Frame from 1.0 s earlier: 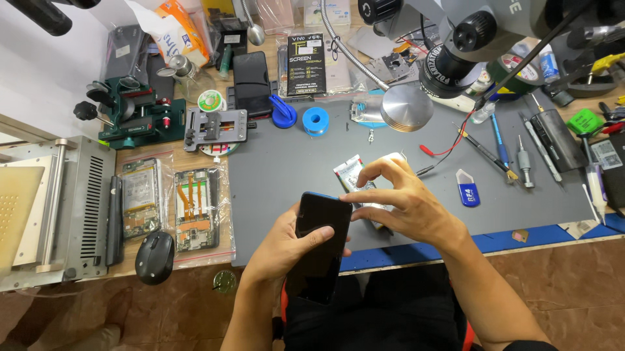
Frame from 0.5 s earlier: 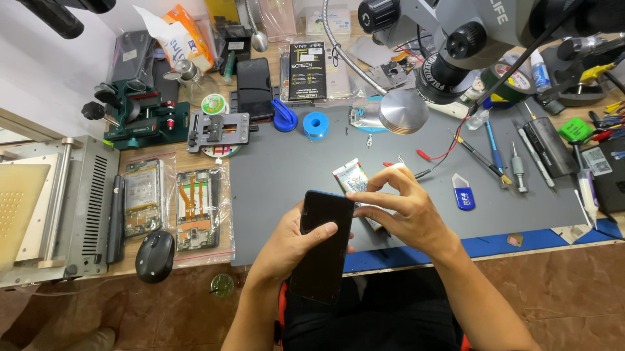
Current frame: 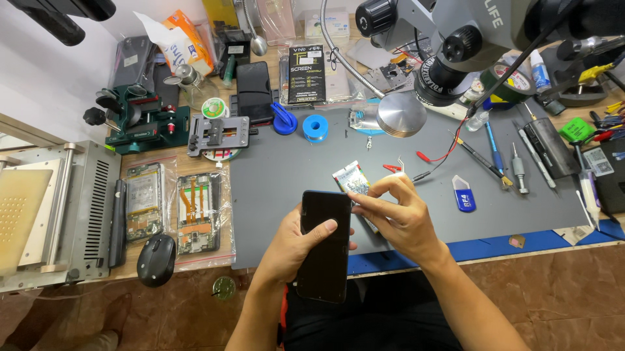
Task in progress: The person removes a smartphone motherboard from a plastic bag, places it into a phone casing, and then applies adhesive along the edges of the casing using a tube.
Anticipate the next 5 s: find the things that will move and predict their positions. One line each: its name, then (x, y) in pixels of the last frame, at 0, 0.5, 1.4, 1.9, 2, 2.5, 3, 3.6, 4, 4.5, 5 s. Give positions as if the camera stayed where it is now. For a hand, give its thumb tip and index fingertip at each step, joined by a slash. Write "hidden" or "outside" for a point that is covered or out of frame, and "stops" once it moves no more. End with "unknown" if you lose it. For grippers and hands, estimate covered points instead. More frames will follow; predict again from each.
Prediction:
black smartphone with blue frame: (323, 247) (324, 244) (328, 249) (327, 258) (328, 259) (309, 183) (318, 173) (321, 174) (331, 177) (319, 170) (316, 171)
left hand: (347, 228)/(342, 216) (346, 222)/(340, 213) (347, 240)/(348, 204) (336, 234)/(339, 229) (340, 233)/(349, 221) (302, 188)/(289, 163) (317, 187)/(298, 156) (317, 184)/(307, 149) (321, 186)/(322, 151) (322, 186)/(299, 145) (327, 187)/(298, 161)
right hand: (355, 208)/(353, 198) (354, 204)/(352, 195) (364, 217)/(365, 163) (378, 226)/(396, 158) (384, 225)/(398, 161) (370, 220)/(395, 165) (380, 200)/(405, 149) (386, 199)/(397, 148) (380, 200)/(404, 144) (364, 204)/(409, 141) (370, 188)/(416, 140)

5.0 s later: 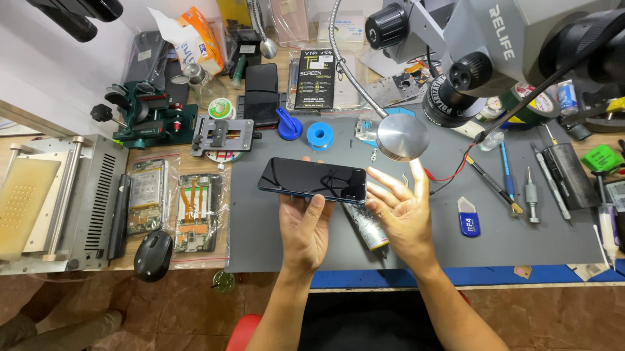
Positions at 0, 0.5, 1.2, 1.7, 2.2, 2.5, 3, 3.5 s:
black smartphone with blue frame: (312, 180) (310, 183) (293, 187) (284, 202) (302, 205) (351, 213) (305, 217) (290, 192)
silver and yellow adhesive tube: (365, 222) (365, 222) (365, 222) (365, 222) (365, 222) (365, 222) (356, 206) (420, 221)
left hand: (322, 198)/(296, 168) (342, 197)/(274, 175) (306, 196)/(281, 170) (281, 198)/(270, 179) (299, 208)/(287, 177) (349, 216)/(341, 181) (303, 211)/(299, 193) (284, 198)/(285, 171)
right hand: (367, 203)/(419, 155) (365, 197)/(400, 157) (365, 204)/(382, 162) (410, 234)/(415, 209) (422, 248)/(429, 229) (504, 278)/(528, 268) (342, 230)/(369, 177) (433, 229)/(421, 193)

